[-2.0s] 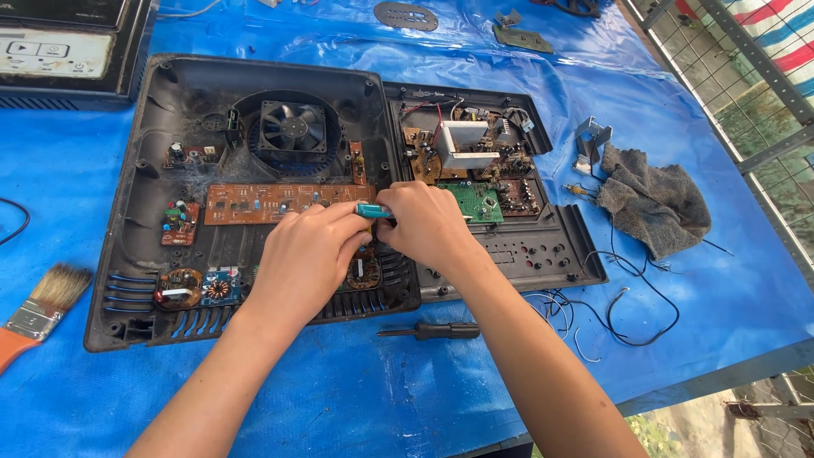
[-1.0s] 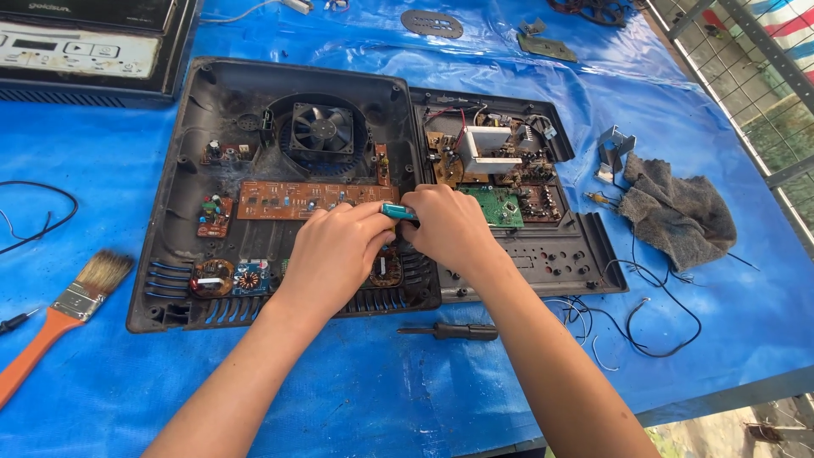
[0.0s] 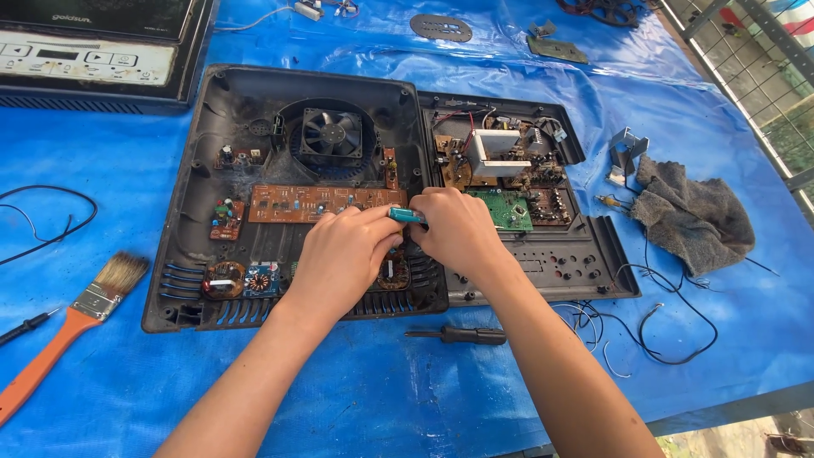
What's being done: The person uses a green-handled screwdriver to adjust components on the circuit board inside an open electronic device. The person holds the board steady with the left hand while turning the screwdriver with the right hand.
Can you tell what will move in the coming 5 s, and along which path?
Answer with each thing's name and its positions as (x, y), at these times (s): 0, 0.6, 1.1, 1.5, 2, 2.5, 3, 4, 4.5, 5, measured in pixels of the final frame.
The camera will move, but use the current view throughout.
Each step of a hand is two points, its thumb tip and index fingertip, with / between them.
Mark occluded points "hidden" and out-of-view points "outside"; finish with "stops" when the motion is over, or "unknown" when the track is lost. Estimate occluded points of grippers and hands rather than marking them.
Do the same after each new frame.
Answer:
green-handled screwdriver: (411, 218) (411, 219) (424, 201) (420, 217) (418, 214) (417, 220) (416, 219) (423, 229) stops
right hand: (419, 225)/(419, 226) (420, 226)/(420, 225) (425, 218)/(422, 204) (420, 229)/(412, 211) (422, 225)/(412, 207) (422, 231)/(415, 221) (421, 231)/(415, 215) (427, 241)/(414, 225) (428, 241)/(414, 222) (423, 234)/(414, 221)

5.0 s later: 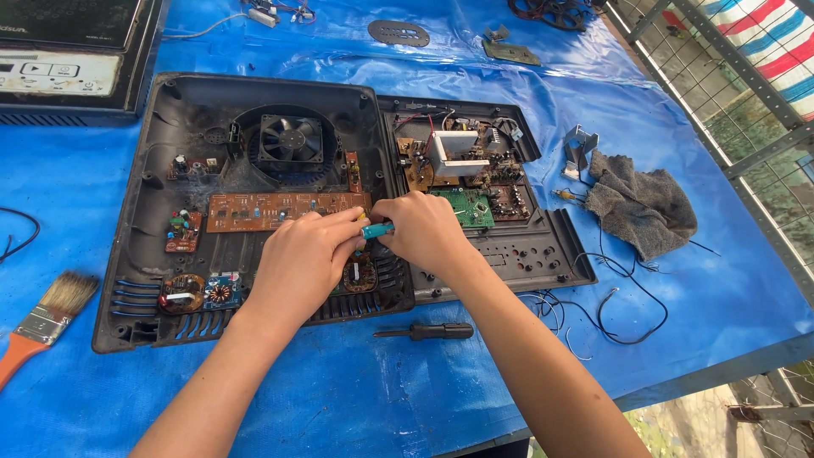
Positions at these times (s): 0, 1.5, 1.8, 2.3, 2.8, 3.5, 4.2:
green-handled screwdriver: (382, 230) (481, 238) (433, 231) (427, 237) (425, 246) (413, 257) (411, 261)
right hand: (388, 236)/(379, 224) (456, 224)/(460, 229) (420, 228)/(416, 229) (406, 232)/(407, 232) (405, 240)/(403, 238) (389, 262)/(390, 247) (392, 264)/(387, 249)

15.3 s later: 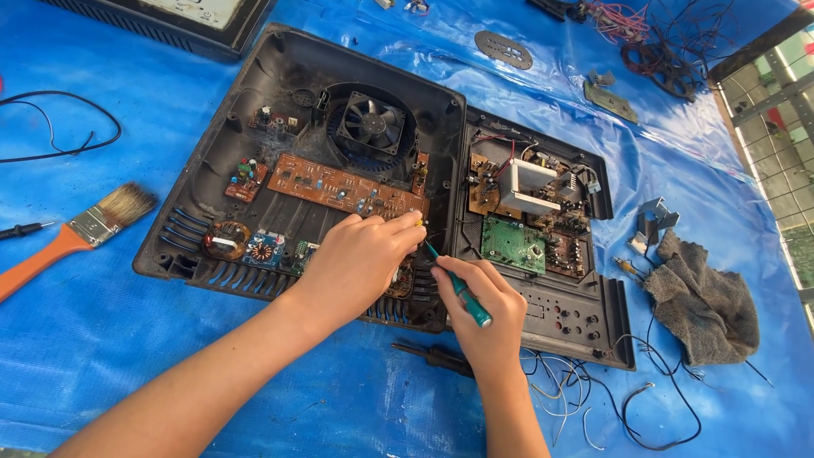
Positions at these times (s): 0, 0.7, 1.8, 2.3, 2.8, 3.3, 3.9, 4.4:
green-handled screwdriver: (457, 284) (462, 276) (462, 279) (465, 281) (462, 286) (470, 289) (491, 286) (467, 276)
left hand: (409, 245)/(417, 241) (408, 245)/(418, 240) (389, 258)/(421, 230) (394, 257)/(421, 226) (390, 255)/(421, 230) (399, 253)/(422, 227) (391, 256)/(422, 229) (385, 252)/(421, 226)
right hand: (437, 266)/(434, 259) (442, 262)/(437, 257) (439, 266)/(441, 264) (442, 267)/(443, 262) (440, 269)/(443, 269) (441, 267)/(453, 277) (474, 276)/(472, 262) (449, 271)/(444, 260)

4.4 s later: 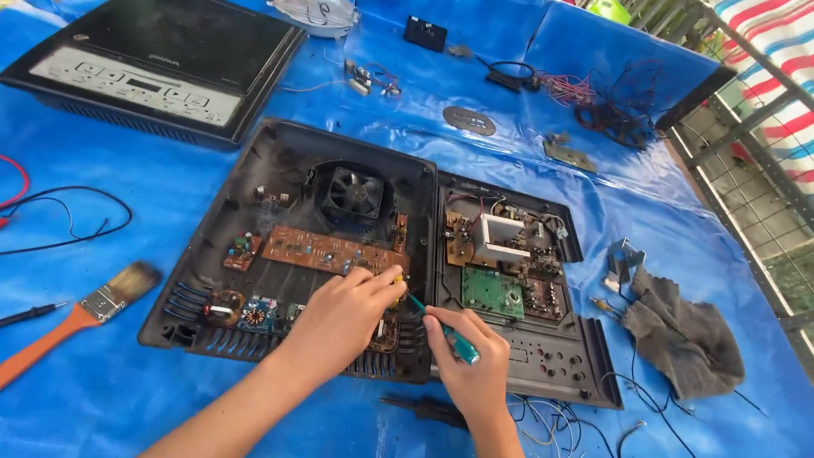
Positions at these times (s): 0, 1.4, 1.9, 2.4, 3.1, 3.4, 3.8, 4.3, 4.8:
green-handled screwdriver: (444, 328) (429, 336) (435, 331) stops

